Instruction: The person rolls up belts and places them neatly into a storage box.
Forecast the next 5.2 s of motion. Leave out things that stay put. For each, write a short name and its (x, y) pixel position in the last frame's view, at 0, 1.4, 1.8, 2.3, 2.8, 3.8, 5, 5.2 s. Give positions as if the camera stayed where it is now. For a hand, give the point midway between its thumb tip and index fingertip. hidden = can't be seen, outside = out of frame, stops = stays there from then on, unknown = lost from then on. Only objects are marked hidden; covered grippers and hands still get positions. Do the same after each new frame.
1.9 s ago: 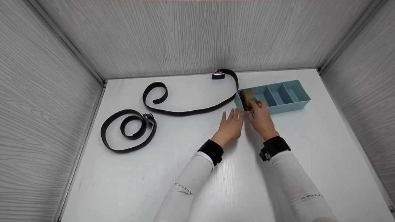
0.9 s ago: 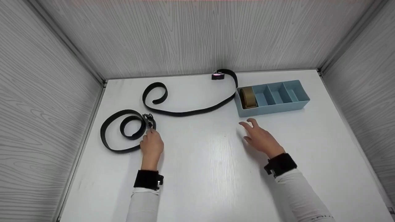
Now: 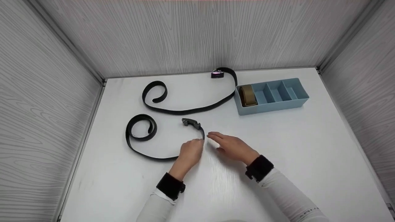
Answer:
black belt with dark metal buckle: (159, 154) (228, 150) (225, 149) (234, 151) (234, 147) (235, 149) (241, 145) (241, 143)
left hand: (198, 142) (205, 150) (214, 148) (191, 144) (178, 140) (176, 126) (189, 138) (187, 137)
right hand: (211, 139) (270, 133) (229, 149) (249, 149) (263, 146) (265, 146) (228, 146) (236, 142)

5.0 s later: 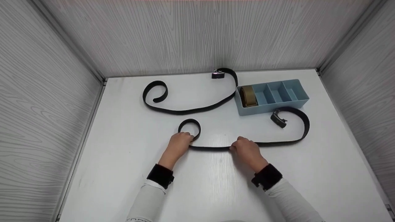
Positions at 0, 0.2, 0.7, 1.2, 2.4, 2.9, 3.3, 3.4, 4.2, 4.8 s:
black belt with dark metal buckle: (241, 146) (241, 143) (243, 140) (243, 136) (253, 136) (254, 132) (254, 131) (254, 131) (254, 132) (254, 135)
left hand: (189, 138) (188, 137) (182, 139) (183, 141) (191, 145) (192, 150) (193, 151) (194, 151) (190, 135) (193, 136)
right hand: (229, 147) (237, 142) (245, 136) (247, 133) (203, 139) (201, 141) (201, 145) stops

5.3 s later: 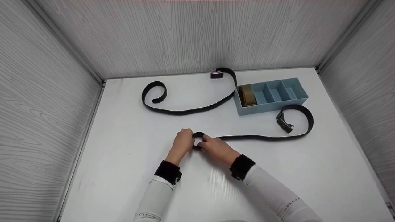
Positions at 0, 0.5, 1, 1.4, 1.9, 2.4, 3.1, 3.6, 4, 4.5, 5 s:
black belt with dark metal buckle: (254, 137) (254, 136) (254, 139) (254, 139) (254, 139) (252, 139) (250, 140) (248, 141) (247, 143) (245, 148) (245, 150)
left hand: (189, 137) (190, 137) (191, 136) (193, 137) (195, 136) (197, 134) (198, 137) (197, 138) (198, 137) stops
right hand: (199, 144) (200, 145) (202, 144) (206, 145) (205, 143) (207, 144) (211, 143) (207, 145) (211, 144) (206, 146) (207, 148)

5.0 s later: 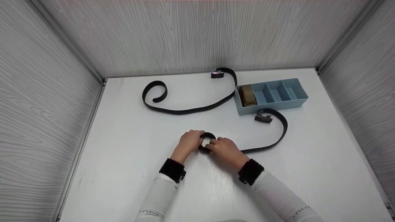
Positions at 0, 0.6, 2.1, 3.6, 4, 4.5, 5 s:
black belt with dark metal buckle: (244, 149) (245, 149) (240, 146) (233, 145) (233, 144) (231, 144) (227, 144)

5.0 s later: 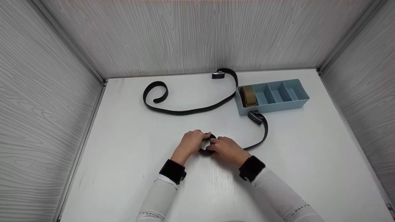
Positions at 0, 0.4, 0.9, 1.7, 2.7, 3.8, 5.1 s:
black belt with dark metal buckle: (228, 145) (226, 145) (221, 145) (214, 147) (212, 144) (208, 145) (212, 148)
left hand: (205, 133) (200, 135) (201, 136) (200, 137) stops
right hand: (207, 151) (206, 149) (210, 149) (210, 149) (207, 150) (208, 147) (227, 122)

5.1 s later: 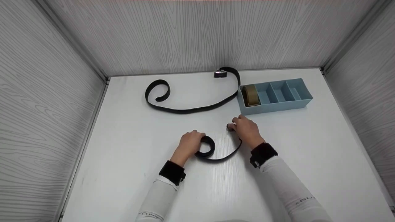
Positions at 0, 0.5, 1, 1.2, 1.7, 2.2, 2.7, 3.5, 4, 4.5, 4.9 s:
black belt with dark metal buckle: (213, 147) (212, 148) (211, 145) (210, 146) (209, 143) (210, 141) (211, 142) (212, 141) stops
left hand: (199, 137) (199, 136) (200, 137) (203, 137) (200, 136) (199, 136) (202, 135) (205, 134) (204, 131) (204, 131) (206, 137)
right hand: (229, 121) (218, 141) (218, 150) (213, 147) (213, 149) (213, 150) (213, 150) (214, 149) (213, 147) (217, 143) (219, 142)

